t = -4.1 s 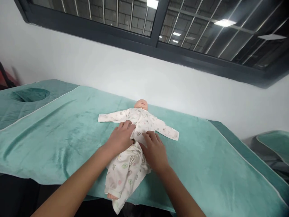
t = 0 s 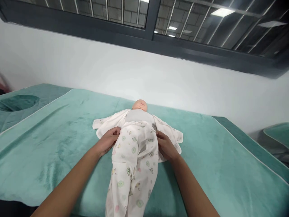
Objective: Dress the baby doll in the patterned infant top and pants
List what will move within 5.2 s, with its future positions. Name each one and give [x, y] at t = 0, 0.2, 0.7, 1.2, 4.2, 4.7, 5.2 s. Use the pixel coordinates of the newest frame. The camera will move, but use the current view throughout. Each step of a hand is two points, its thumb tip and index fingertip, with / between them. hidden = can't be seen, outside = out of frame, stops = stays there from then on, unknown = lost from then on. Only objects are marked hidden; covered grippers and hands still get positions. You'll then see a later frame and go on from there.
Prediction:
patterned infant pants: [135, 166] [135, 166] [137, 166] [137, 164] [135, 171] [142, 168] [145, 169]
right hand: [152, 139]/[153, 138] [151, 137]/[155, 139] [154, 133]/[153, 130] [151, 128]/[152, 129] [163, 180]/[157, 172] [152, 151]/[150, 139] [152, 156]/[147, 144]

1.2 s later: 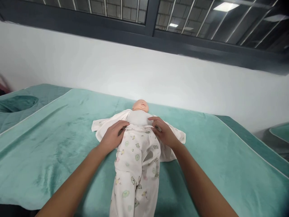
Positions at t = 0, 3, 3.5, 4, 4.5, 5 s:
patterned infant top: [139, 126] [139, 126] [139, 126] [139, 126] [139, 126] [143, 133]
patterned infant pants: [138, 168] [135, 175] [143, 171] [146, 172] [142, 172] [142, 172]
left hand: [126, 130]/[130, 127] [108, 180]/[110, 176] [129, 154]/[134, 144] [120, 153]/[126, 153] [102, 137]/[102, 135] [129, 126]/[131, 128]
right hand: [152, 129]/[153, 130] [166, 184]/[159, 176] [153, 153]/[151, 140] [154, 158]/[148, 146] [180, 155]/[173, 148] [172, 126]/[171, 131]

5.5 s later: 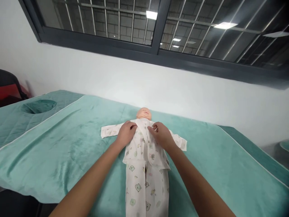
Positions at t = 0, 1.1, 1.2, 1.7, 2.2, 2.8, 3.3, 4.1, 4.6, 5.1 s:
left hand: [135, 126]/[138, 128] [147, 116]/[147, 118] [147, 116]/[146, 118] [146, 115]/[145, 119] [145, 116]/[145, 117] [143, 120]/[145, 118] [146, 127]/[146, 128] [147, 124]/[145, 127] [147, 123]/[145, 127] [148, 126]/[146, 128]
right hand: [150, 127]/[153, 130] [149, 117]/[148, 118] [148, 117]/[147, 119] [145, 120]/[143, 120] [146, 121]/[143, 122] [147, 122]/[147, 120] [146, 131]/[152, 135] [150, 123]/[152, 129] [149, 124]/[148, 127] [146, 127]/[148, 126]

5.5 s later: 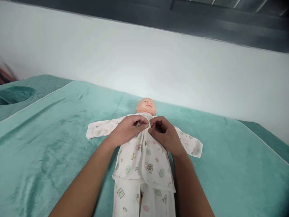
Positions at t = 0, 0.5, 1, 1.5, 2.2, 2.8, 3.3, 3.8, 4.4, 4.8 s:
left hand: [148, 125]/[149, 128] [148, 125]/[148, 129] [146, 124]/[147, 121] [140, 127]/[145, 132] [146, 150]/[142, 152] [155, 145]/[153, 143] [154, 143]/[152, 140] [152, 145]/[147, 142] [149, 145]/[144, 142] [149, 144]/[145, 141]
right hand: [149, 130]/[151, 125] [149, 128]/[151, 125] [151, 125]/[151, 125] [137, 151]/[154, 153] [154, 143]/[162, 153] [154, 140]/[156, 150] [155, 138]/[154, 152] [145, 153]/[152, 146] [145, 153]/[153, 143] [151, 146]/[154, 144]

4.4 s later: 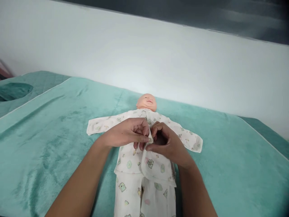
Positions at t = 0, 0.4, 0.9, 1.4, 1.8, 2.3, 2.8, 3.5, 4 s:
left hand: [151, 140]/[146, 137] [150, 139]/[146, 136] [148, 139]/[148, 136] [111, 134]/[115, 128] [85, 131]/[85, 128] [81, 134]/[80, 129] [79, 137]/[84, 132] [119, 172]/[116, 181] [118, 169]/[111, 184]
right hand: [147, 147]/[154, 138] [152, 141]/[155, 139] [148, 142]/[153, 139] [163, 142]/[162, 126] [199, 144]/[199, 141] [201, 129]/[203, 132] [198, 137]/[199, 132] [161, 150]/[159, 131] [150, 116]/[142, 114]

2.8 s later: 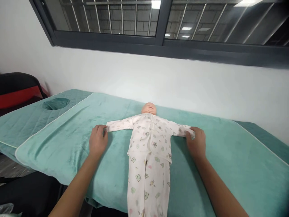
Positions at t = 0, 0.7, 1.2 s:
left hand: [106, 130]/[107, 128] [132, 149]/[130, 157] [131, 148]/[127, 158]
right hand: [188, 132]/[189, 129] [159, 137]/[158, 126] [151, 117]/[146, 116]

